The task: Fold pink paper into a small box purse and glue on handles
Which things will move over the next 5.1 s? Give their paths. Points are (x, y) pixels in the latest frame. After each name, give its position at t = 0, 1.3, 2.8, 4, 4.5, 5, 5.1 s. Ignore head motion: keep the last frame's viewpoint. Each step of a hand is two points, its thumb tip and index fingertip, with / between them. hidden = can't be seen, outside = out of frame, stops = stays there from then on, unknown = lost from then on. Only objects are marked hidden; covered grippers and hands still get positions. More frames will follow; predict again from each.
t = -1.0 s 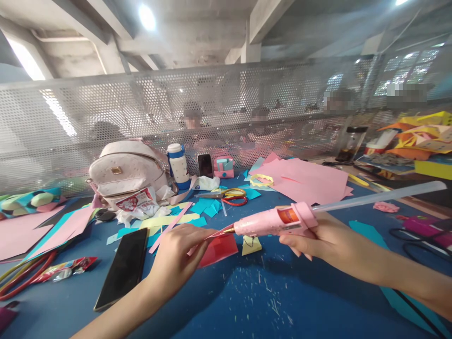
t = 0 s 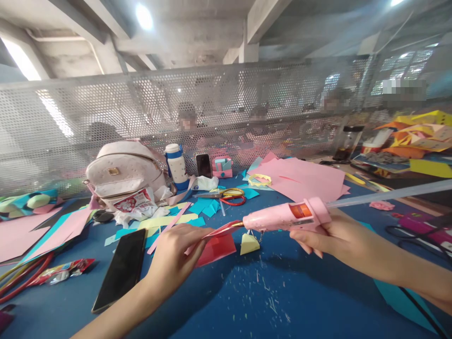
pink paper box purse: (216, 244) (216, 239) (213, 239) (214, 242) (222, 266) (206, 280) (205, 280)
pink hot glue gun: (292, 217) (293, 212) (304, 207) (308, 197) (305, 187) (300, 204) (299, 204)
left hand: (205, 237)/(216, 238) (204, 232)/(207, 244) (198, 233)/(211, 224) (203, 221)/(202, 240) (217, 233)/(211, 251) (217, 248)/(197, 259) (216, 251)/(191, 254)
right hand: (287, 233)/(306, 248) (287, 227)/(298, 238) (294, 220)/(290, 229) (299, 208)/(292, 221) (301, 192)/(296, 200) (301, 211)/(293, 208) (313, 218)/(303, 214)

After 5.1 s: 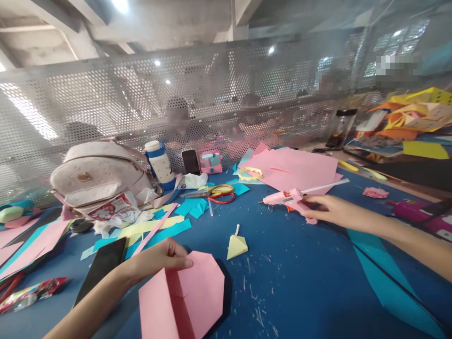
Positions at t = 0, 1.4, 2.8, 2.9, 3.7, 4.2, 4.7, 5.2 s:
pink paper box purse: (182, 298) (201, 282) (198, 293) stops
small white paper strip: (237, 230) (216, 249) (214, 258) (214, 258) hidden hidden hidden hidden
left hand: (195, 262)/(168, 268) (211, 289)/(221, 285) (233, 336)/(220, 290) (232, 335)/(220, 292) stops
right hand: (303, 214)/(294, 210) (218, 245)/(216, 249) (217, 252)/(215, 258) (217, 252)/(215, 258) (220, 252)/(219, 261) (221, 255)/(220, 264) (222, 259)/(222, 266) (224, 262)/(225, 269)

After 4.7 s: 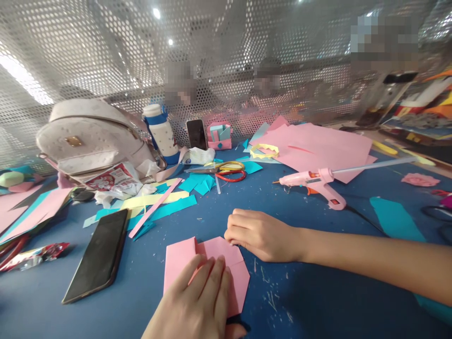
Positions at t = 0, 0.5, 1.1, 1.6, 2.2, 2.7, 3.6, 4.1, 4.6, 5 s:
pink paper box purse: (206, 273) (205, 273) (206, 273) (206, 273) (201, 288) (203, 308) (211, 293) (203, 231) (194, 230) (200, 225)
small white paper strip: hidden hidden hidden hidden (235, 220) (234, 219) (228, 217) (237, 206) (230, 206) (235, 203)
left hand: (247, 323)/(229, 273) (248, 324)/(230, 273) (248, 325)/(230, 274) (246, 324)/(230, 274) (207, 232)/(206, 233) (214, 268)/(208, 267) (215, 238)/(210, 241) (184, 220)/(190, 223) (178, 220)/(192, 224) (180, 214)/(186, 218)
right hand: (233, 241)/(232, 247) (236, 244)/(236, 251) (239, 249)/(241, 257) (240, 253)/(242, 261) (244, 216)/(240, 221) (246, 217)/(243, 223) (236, 216)/(231, 219) (235, 210)/(231, 211) (233, 205)/(232, 206) (235, 206)/(234, 206)

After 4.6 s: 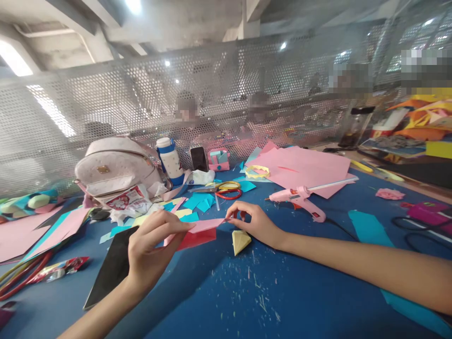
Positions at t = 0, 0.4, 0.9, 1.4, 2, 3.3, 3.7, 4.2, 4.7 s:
pink paper box purse: (196, 234) (201, 231) (208, 242) (215, 251) (218, 259) (208, 250) (208, 253) (202, 243) (201, 242)
pink hot glue gun: (295, 197) (295, 197) (295, 197) (295, 197) (295, 197) (296, 198) (293, 197) (290, 229) (276, 218)
small white paper strip: (227, 220) (231, 217) (234, 209) (239, 199) (240, 233) (328, 277) stops
left hand: (185, 227)/(195, 229) (186, 223)/(191, 225) (193, 221)/(187, 226) (200, 227)/(193, 233) (217, 243)/(218, 243) (209, 234)/(205, 231) (208, 241)/(210, 236) (201, 235)/(209, 230) (199, 235)/(208, 229)
right hand: (227, 218)/(227, 219) (229, 219)/(228, 219) (242, 201)/(243, 213) (235, 204)/(231, 204) (229, 243)/(235, 242) (314, 221)/(333, 224) (289, 207)/(299, 208) (275, 244)/(280, 238) (266, 231)/(276, 227)

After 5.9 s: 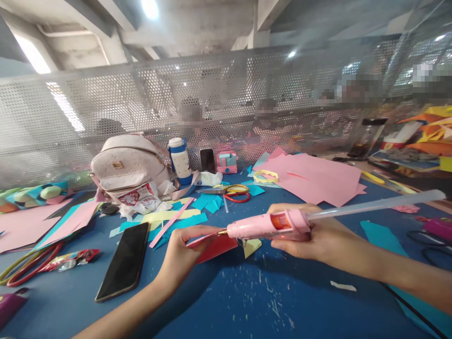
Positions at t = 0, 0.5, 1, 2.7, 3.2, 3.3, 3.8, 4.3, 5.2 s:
pink paper box purse: (215, 246) (215, 245) (215, 245) (211, 241) (211, 253) (211, 272) (196, 276) (200, 277) (210, 286)
pink hot glue gun: (274, 225) (272, 223) (273, 222) hidden (298, 186) (300, 190) (305, 206) stops
small white paper strip: (343, 285) (343, 285) (343, 285) (343, 285) (343, 285) (343, 285) (343, 285) (298, 268) (233, 243)
left hand: (215, 235)/(225, 231) (215, 235)/(222, 238) (215, 234)/(221, 241) (212, 229)/(210, 225) (218, 231)/(213, 234) (219, 248)/(210, 241) (211, 263)/(205, 249) (219, 261)/(218, 256) (231, 283)/(231, 272)
right hand: (270, 240)/(283, 240) (267, 238)/(265, 239) (269, 238)/(265, 239) unknown

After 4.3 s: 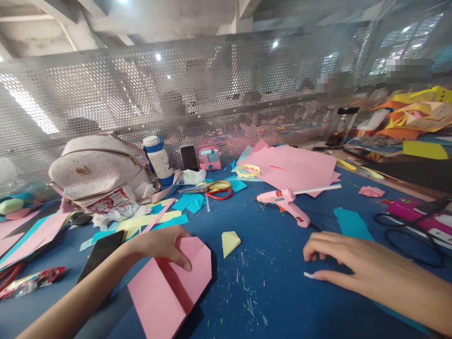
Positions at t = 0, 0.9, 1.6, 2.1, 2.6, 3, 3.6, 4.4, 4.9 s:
pink paper box purse: (172, 285) (178, 295) (180, 296) (180, 296) (180, 296) (180, 297) (179, 297) (183, 294) (183, 294)
small white paper strip: (272, 264) (209, 245) (211, 251) (212, 254) (212, 253) (207, 251) (206, 253) (209, 248) (209, 247)
left hand: (193, 266)/(193, 259) (199, 291)/(204, 276) (201, 296)/(209, 279) (200, 296)/(206, 278) (201, 295)/(205, 279) (200, 301)/(206, 280) (201, 301)/(207, 280) (196, 266)/(201, 269) (195, 266)/(205, 267)

